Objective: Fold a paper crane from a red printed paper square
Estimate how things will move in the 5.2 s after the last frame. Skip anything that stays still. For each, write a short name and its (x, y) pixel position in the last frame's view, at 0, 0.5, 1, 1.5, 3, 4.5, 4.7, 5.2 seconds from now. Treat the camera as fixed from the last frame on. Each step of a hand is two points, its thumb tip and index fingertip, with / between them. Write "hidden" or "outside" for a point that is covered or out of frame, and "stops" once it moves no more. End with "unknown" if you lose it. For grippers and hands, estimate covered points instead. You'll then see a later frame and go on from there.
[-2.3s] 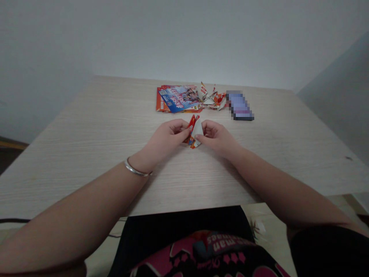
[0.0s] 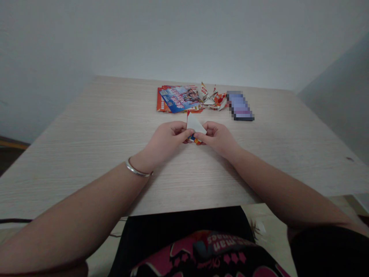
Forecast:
red printed paper being folded into a crane: (195, 129) (192, 136) (196, 134) (204, 130) (203, 133) (198, 136) stops
left hand: (194, 131)/(190, 139) (192, 126)/(188, 135) (191, 140)/(191, 115) (195, 150)/(201, 140) (189, 152)/(202, 143) (194, 151)/(194, 149) (192, 152)/(193, 148) (190, 148)/(196, 136)
right hand: (189, 135)/(200, 137) (188, 144)/(195, 144) (192, 144)/(197, 142) (201, 138)/(209, 131) (199, 129)/(202, 117) (200, 136)/(202, 134) (200, 139)/(198, 132) (197, 144)/(200, 138)

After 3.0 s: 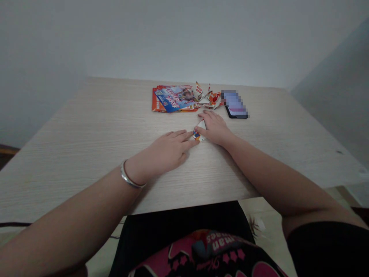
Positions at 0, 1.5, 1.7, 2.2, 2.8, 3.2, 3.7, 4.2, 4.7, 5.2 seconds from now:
red printed paper being folded into a crane: (199, 132) (195, 134) (193, 134) (195, 136) (193, 136) (193, 137) (193, 139) (193, 140) (193, 140) (192, 135)
left hand: (186, 151)/(198, 141) (191, 149)/(191, 147) (189, 150)/(190, 146) (187, 146)/(192, 135) (185, 138)/(182, 139) (185, 138)/(187, 131) (189, 140)/(188, 140) (181, 141)/(181, 142) (180, 136)/(181, 136) (182, 133)/(180, 137)
right hand: (195, 128)/(198, 116) (196, 134)/(199, 132) (197, 137)/(195, 131) (194, 142)/(196, 137) (199, 137)/(198, 138) (196, 138)/(194, 131) (196, 140)/(196, 139) (195, 139)/(197, 139) (198, 139)/(198, 139) (197, 133)/(198, 135)

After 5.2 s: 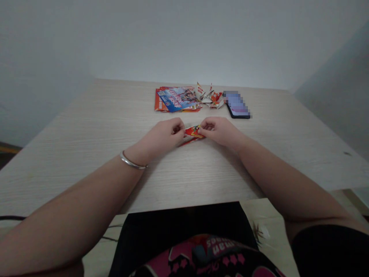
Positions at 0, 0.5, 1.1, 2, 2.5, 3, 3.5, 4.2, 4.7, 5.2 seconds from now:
left hand: (184, 131)/(182, 135) (194, 140)/(192, 135) (187, 139)/(186, 140) (193, 151)/(194, 135) (192, 148)/(187, 130) (183, 137)/(174, 128) (184, 134)/(184, 131) (193, 129)/(189, 126) (194, 130)/(193, 135) (194, 133)/(192, 140)
right hand: (198, 131)/(199, 134) (204, 133)/(196, 129) (198, 140)/(195, 138) (207, 136)/(205, 140) (210, 138)/(209, 139) (209, 139)/(210, 141) (197, 137)/(197, 131) (194, 127)/(201, 127) (192, 128)/(194, 126) (193, 125)/(198, 128)

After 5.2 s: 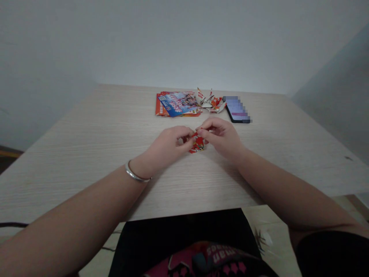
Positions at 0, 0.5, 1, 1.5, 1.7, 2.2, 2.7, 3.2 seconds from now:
red printed paper being folded into a crane: (197, 142) (191, 137) (196, 141) (196, 141) (194, 143) (199, 137) (197, 139) (193, 140)
left hand: (195, 140)/(194, 147) (192, 129)/(192, 124) (193, 137)/(191, 132) (193, 134)/(190, 133) (192, 133)/(190, 134) (192, 127)/(190, 132) (194, 140)/(188, 131) (193, 142)/(190, 135)
right hand: (194, 132)/(199, 135) (192, 138)/(197, 129) (191, 141)/(191, 133) (197, 135)/(197, 133) (198, 137)/(196, 137) (197, 129)/(201, 131) (194, 130)/(198, 126) (192, 146)/(194, 132)

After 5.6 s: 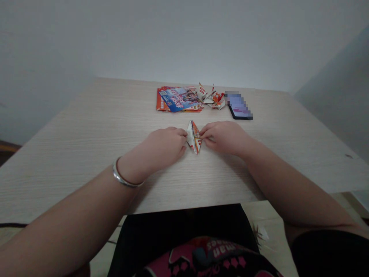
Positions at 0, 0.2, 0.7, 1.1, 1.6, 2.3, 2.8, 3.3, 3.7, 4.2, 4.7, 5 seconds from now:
red printed paper being folded into a crane: (194, 137) (194, 135) (194, 134) (193, 132) (195, 133) (196, 133) (196, 132) (201, 126) (207, 119) (199, 127) (198, 132) (196, 136)
left hand: (185, 145)/(186, 147) (190, 147)/(189, 142) (197, 155)/(193, 133) (194, 152)/(191, 133) (195, 153)/(194, 133) (196, 154)/(193, 131) (196, 154)/(190, 133) (197, 154)/(195, 134) (195, 143)/(194, 135) (194, 141)/(197, 127) (192, 144)/(193, 134) (192, 139)/(189, 138)
right hand: (202, 140)/(199, 142) (199, 140)/(197, 137) (195, 143)/(189, 127) (195, 138)/(191, 124) (195, 130)/(196, 117) (193, 140)/(195, 119) (195, 136)/(199, 126) (202, 129)/(203, 121) (216, 123)/(206, 113) (204, 133)/(195, 118) (198, 132)/(198, 126) (196, 137)/(198, 131)

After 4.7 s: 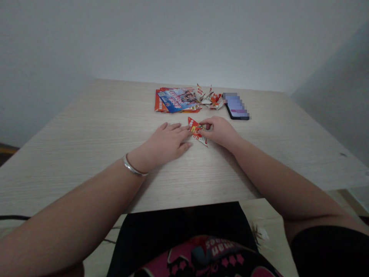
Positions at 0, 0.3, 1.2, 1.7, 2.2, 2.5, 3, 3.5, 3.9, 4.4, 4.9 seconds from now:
red printed paper being folded into a crane: (197, 132) (194, 135) (191, 138) (193, 137) (190, 135) (192, 135) (191, 134) (191, 133) (194, 134) (193, 132) (192, 131)
left hand: (191, 143)/(191, 134) (190, 139)/(187, 138) (188, 136)/(185, 127) (186, 138)/(185, 139) (183, 133)/(187, 135) (184, 142)/(189, 138) (189, 152)/(186, 135) (184, 146)/(187, 136) (189, 150)/(191, 138) (193, 154)/(191, 134) (190, 154)/(189, 136)
right hand: (196, 132)/(197, 126) (194, 137)/(196, 131) (193, 139)/(195, 133) (195, 139)/(196, 137) (193, 132)/(194, 132) (199, 134)/(194, 136) (192, 140)/(193, 137) (194, 135)/(191, 126) (193, 137)/(190, 132) (196, 133)/(188, 126) (194, 137)/(192, 136)

